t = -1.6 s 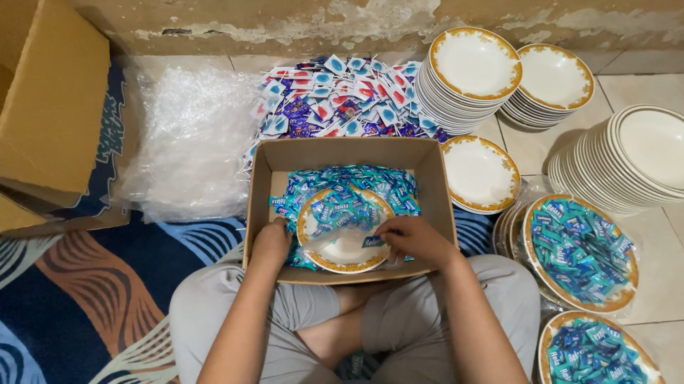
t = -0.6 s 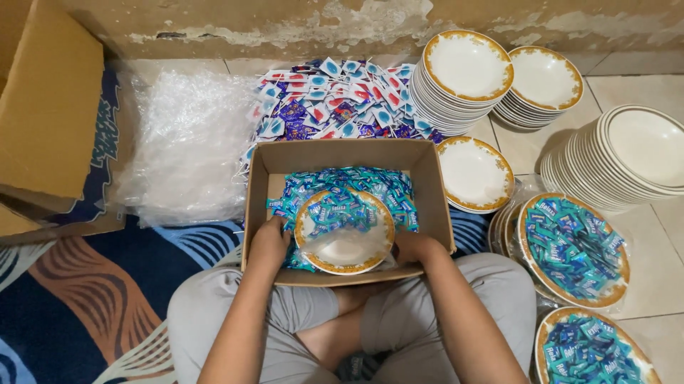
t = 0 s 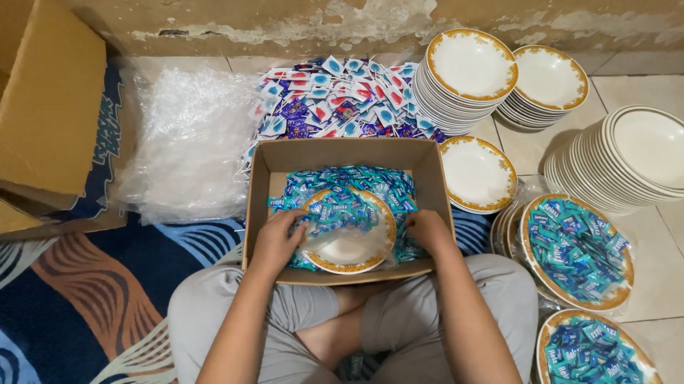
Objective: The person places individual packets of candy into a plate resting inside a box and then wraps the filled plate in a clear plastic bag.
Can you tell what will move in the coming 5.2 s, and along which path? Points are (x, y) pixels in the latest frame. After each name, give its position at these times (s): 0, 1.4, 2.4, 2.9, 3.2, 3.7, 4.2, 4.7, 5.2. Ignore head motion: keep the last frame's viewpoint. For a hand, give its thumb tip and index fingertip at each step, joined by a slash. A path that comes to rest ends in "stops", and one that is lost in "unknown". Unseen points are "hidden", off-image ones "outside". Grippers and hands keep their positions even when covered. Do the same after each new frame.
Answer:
blue and teal candy packet: hidden hidden hidden hidden (313, 223) (348, 253) (349, 243) stops
left hand: (304, 226)/(308, 215) (284, 231)/(279, 231) (285, 235)/(282, 237) (296, 212)/(293, 210) (312, 222)/(316, 218) (344, 253)/(346, 247) (287, 238)/(288, 221) (285, 247)/(292, 246) (282, 239)/(288, 226)
right hand: (411, 230)/(406, 226) (406, 224)/(401, 218) (401, 227)/(397, 213) (403, 258)/(404, 251) (401, 228)/(399, 224) (407, 250)/(404, 243) (407, 245)/(402, 239) (410, 238)/(403, 236) (385, 230)/(376, 221)

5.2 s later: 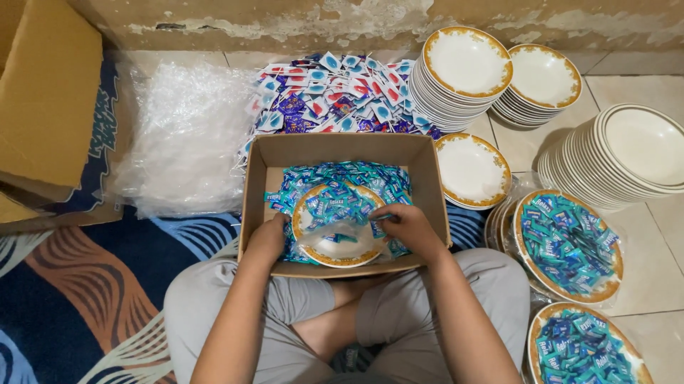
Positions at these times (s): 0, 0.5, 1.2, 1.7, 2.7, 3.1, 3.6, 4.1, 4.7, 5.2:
blue and teal candy packet: (379, 219) (332, 257) (329, 245) (328, 238) hidden hidden hidden hidden hidden hidden
blue and teal candy packet: hidden hidden hidden hidden hidden hidden (399, 231) (362, 240) hidden hidden
left hand: (280, 234)/(286, 221) (282, 236)/(287, 224) (280, 234)/(288, 225) (283, 233)/(287, 224) (338, 245)/(341, 239) (286, 233)/(284, 226) (285, 246)/(286, 240) (281, 222)/(286, 216) (286, 223)/(288, 220) (296, 226)/(289, 214)
right hand: (383, 225)/(375, 216) (331, 261)/(327, 252) (308, 259)/(321, 243) (400, 230)/(396, 227) (405, 254)/(404, 242) (404, 241)/(405, 240) (404, 230)/(405, 223) (369, 239)/(362, 231) (313, 251)/(324, 242) (397, 225)/(394, 219)

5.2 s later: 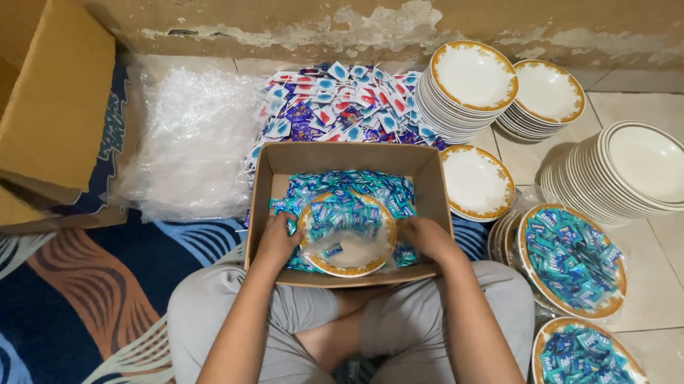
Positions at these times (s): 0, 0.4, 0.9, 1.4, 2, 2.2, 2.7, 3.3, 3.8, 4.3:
blue and teal candy packet: (292, 226) (294, 227) (292, 220) (343, 249) (339, 248) (339, 248) (339, 248) hidden hidden hidden
blue and teal candy packet: hidden hidden hidden hidden (407, 223) (407, 224) (377, 228) hidden hidden hidden
left hand: (301, 234)/(294, 221) (299, 235)/(295, 222) (292, 224)/(293, 216) (346, 255)/(352, 233) (310, 268)/(293, 242) (300, 267)/(293, 258) (285, 223)/(286, 219) (296, 230)/(295, 227) stops
right hand: (401, 235)/(399, 229) (395, 268)/(395, 254) (410, 229)/(409, 225) (411, 230)/(410, 226) (408, 229)/(409, 224) (409, 229)/(409, 224) (384, 233)/(374, 223) (396, 213)/(390, 205) (405, 270)/(402, 261) (408, 237)/(402, 226)

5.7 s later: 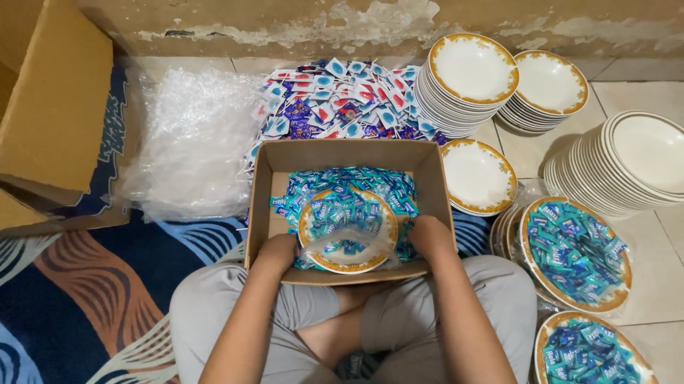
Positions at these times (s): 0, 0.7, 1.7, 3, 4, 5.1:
left hand: (291, 254)/(294, 256) (288, 237)/(290, 222) (290, 232)/(289, 214) (295, 232)/(298, 223) (286, 238)/(286, 239) (291, 225)/(288, 222)
right hand: (415, 232)/(416, 229) (365, 256)/(360, 248) (408, 238)/(400, 233) (406, 235)/(399, 234) (391, 234)/(381, 218) (380, 227)/(374, 215)

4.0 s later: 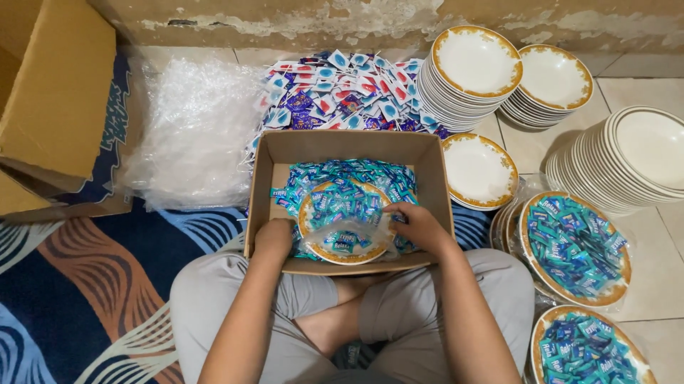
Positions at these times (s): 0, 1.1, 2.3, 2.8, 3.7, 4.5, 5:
blue and teal candy packet: hidden hidden hidden hidden hidden (409, 213) (368, 231)
left hand: (287, 230)/(287, 230) (292, 216)/(290, 213) (294, 219)/(294, 216) (318, 226)/(321, 218) (300, 241)/(296, 232) (287, 214)/(287, 208) (288, 212)/(291, 206)
right hand: (393, 227)/(382, 210) (381, 220)/(375, 207) (398, 256)/(399, 249) (403, 247)/(406, 241) (404, 242)/(403, 240) (411, 217)/(411, 212) (375, 235)/(368, 224)

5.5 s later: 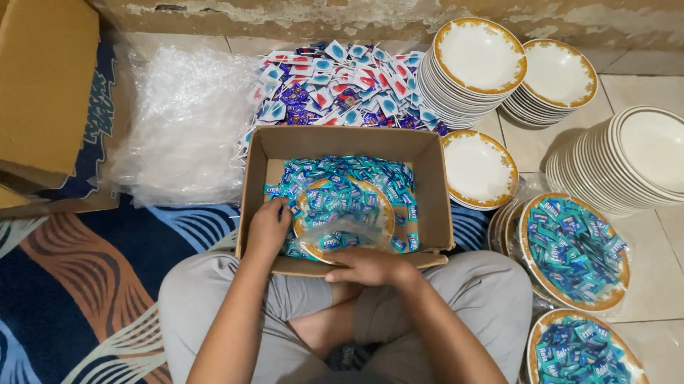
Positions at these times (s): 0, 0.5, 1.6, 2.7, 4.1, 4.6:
left hand: (287, 209)/(289, 203) (289, 211)/(291, 205) (288, 213)/(292, 207) (289, 235)/(292, 222) (289, 254)/(289, 246) (296, 257)/(292, 248)
right hand: (329, 277)/(325, 258) (342, 263)/(341, 241) (400, 251)/(404, 245) (399, 253)/(400, 247) (381, 227)/(377, 224) (396, 183)/(390, 177)

